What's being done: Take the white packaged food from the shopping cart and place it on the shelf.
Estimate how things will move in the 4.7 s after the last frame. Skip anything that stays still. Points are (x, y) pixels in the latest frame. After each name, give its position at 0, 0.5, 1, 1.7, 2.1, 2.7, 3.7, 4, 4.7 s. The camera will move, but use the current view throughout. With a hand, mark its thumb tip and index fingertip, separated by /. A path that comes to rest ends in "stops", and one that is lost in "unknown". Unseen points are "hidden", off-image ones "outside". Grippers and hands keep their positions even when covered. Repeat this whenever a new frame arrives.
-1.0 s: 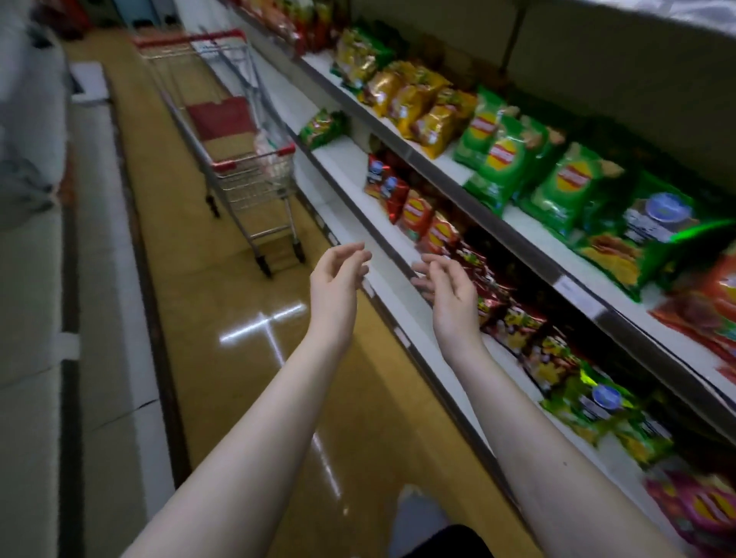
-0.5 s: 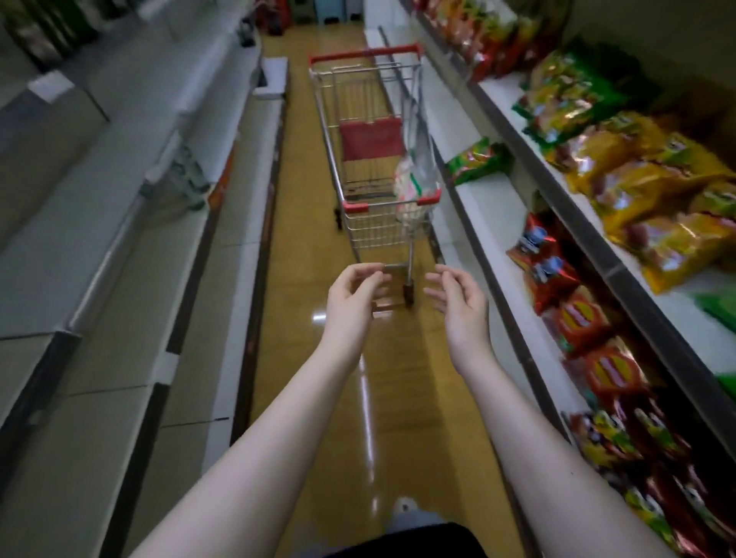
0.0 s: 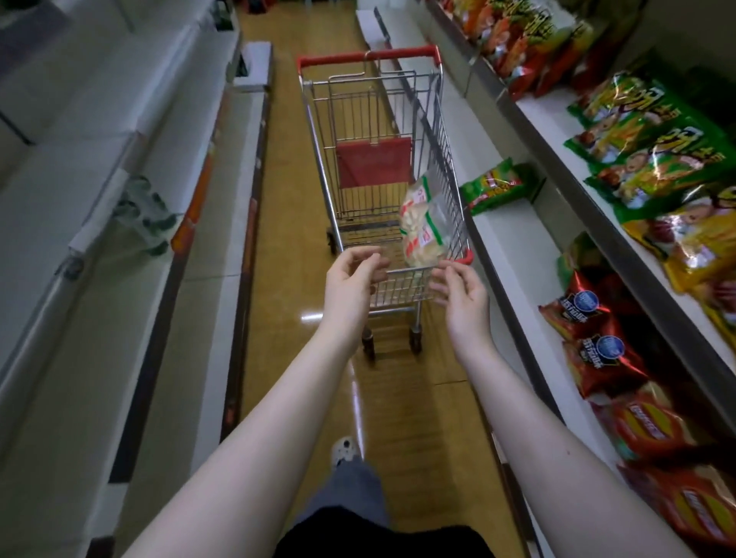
white snack bag with green and red print: (415, 205) (415, 205) (415, 205) (421, 210) (418, 221) (412, 224) (417, 186) (433, 210) (553, 548)
white snack bag with green and red print: (425, 242) (425, 242) (425, 242) (427, 245) (427, 259) (423, 262) (435, 227) (437, 279) outside
left hand: (377, 253)/(384, 250) (390, 145)/(393, 141) (422, 146)/(424, 146) (422, 192)/(437, 179) (422, 191)/(436, 179) (421, 194)/(433, 191) (456, 131)/(444, 132) (478, 157)/(458, 152) outside
right hand: (447, 266)/(436, 262) (435, 177)/(428, 178) (448, 182)/(444, 188) (430, 209)/(444, 214) (424, 226)/(447, 223) (422, 228)/(430, 233) (460, 136)/(457, 169) (482, 177)/(460, 204) outside

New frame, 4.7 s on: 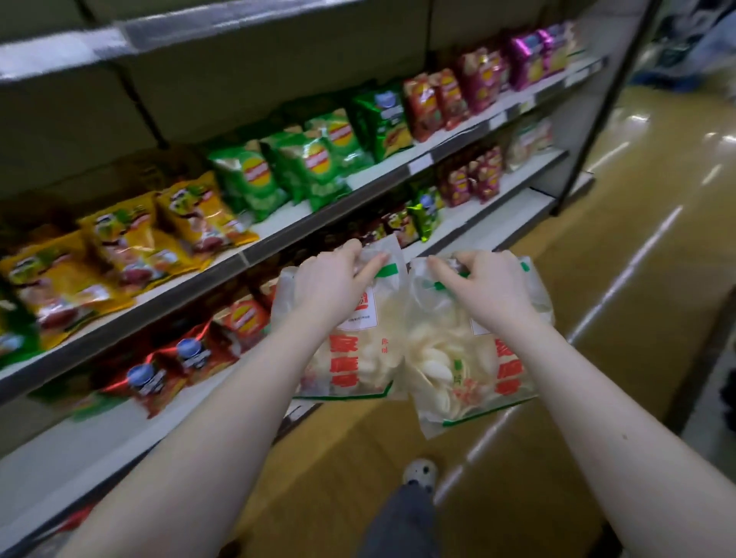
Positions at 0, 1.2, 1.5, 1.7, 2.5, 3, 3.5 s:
white snack bag with green and red print: (343, 330) (629, 110) (628, 88) (631, 70) (635, 63) (570, 116) (543, 142)
white snack bag with green and red print: (474, 343) (704, 115) (689, 94) (684, 73) (665, 54) (590, 109) (564, 130)
left hand: (385, 250)/(354, 267) (627, 82)/(622, 90) (631, 62)/(625, 71) (633, 46)/(625, 57) (627, 66)/(621, 59) (565, 115)/(556, 109) (539, 142)/(529, 131)
right hand: (430, 254)/(472, 282) (704, 72)/(690, 92) (687, 60)/(679, 71) (682, 45)/(674, 55) (654, 40)/(643, 49) (584, 99)/(579, 103) (559, 122)/(555, 124)

